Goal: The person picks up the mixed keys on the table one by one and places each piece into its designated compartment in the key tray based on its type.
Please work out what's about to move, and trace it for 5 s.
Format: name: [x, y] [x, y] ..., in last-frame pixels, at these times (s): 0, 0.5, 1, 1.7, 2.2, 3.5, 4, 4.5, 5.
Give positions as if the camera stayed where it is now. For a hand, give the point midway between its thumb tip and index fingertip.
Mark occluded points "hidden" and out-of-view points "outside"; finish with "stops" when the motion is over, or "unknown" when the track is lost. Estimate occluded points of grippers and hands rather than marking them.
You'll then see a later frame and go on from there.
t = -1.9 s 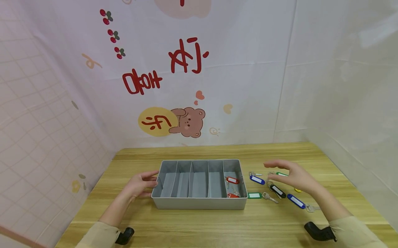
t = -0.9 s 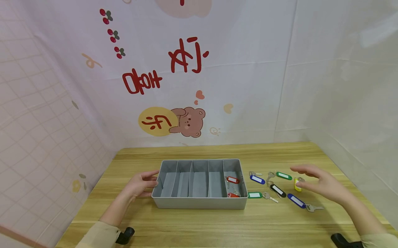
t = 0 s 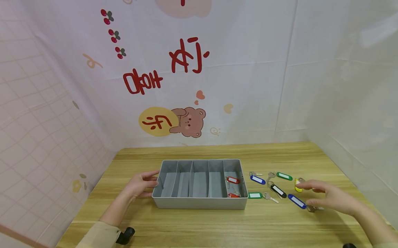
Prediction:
key with blue tag: [298, 201] [298, 201] [298, 201] [297, 202] [297, 201] [296, 195] [296, 193] [287, 187] [277, 181]
right hand: [303, 195] [308, 203] [308, 207] [307, 208] [309, 207] [307, 194] [301, 187] [293, 181] [283, 176]

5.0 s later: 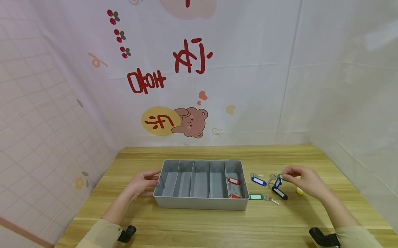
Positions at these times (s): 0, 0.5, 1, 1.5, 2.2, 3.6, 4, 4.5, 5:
key with blue tag: [278, 183] [269, 177] [258, 171] [247, 166] [230, 166] [219, 168] [219, 169] [219, 173] [218, 180]
right hand: [284, 178] [275, 171] [264, 165] [251, 160] [233, 159] [221, 162] [221, 163] [220, 165] [222, 161]

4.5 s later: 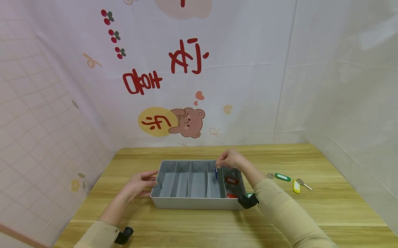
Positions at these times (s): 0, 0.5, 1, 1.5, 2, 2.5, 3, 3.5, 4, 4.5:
right hand: [218, 166] [219, 161] [226, 158] [236, 160] [244, 161] [249, 163] [250, 166] [251, 171] [251, 173] [252, 175]

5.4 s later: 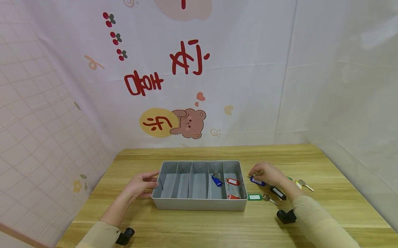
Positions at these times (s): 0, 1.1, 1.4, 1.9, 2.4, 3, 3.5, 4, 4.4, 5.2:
key with blue tag: [257, 181] [257, 183] [256, 182] [254, 182] [255, 179] [257, 171] [258, 165] [254, 160] [250, 159] [236, 160]
right hand: [253, 178] [253, 178] [254, 176] [256, 174] [258, 170] [260, 165] [261, 158] [257, 153] [252, 151] [237, 152]

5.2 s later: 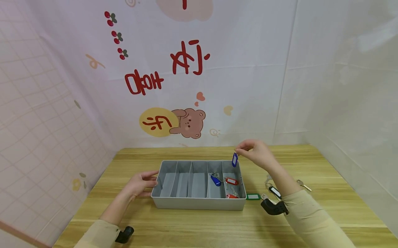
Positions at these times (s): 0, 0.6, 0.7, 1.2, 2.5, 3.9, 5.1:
key with blue tag: [235, 160] [225, 165] [222, 166] [218, 173] [212, 192] stops
right hand: [237, 152] [226, 158] [224, 160] [220, 167] [217, 173] [236, 167] [262, 172]

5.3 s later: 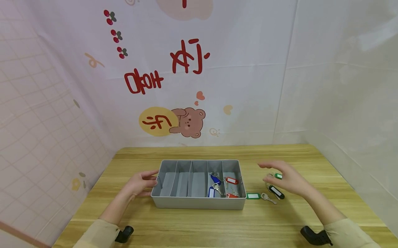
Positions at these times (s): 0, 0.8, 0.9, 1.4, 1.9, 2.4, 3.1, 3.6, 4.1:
key with green tag: [254, 196] [254, 196] [254, 196] [254, 196] [254, 196] [254, 196] [255, 197] [259, 193] [264, 187]
right hand: [263, 173] [261, 191] [261, 193] [263, 196] [262, 198] [261, 198] [263, 194] [266, 188] [268, 181]

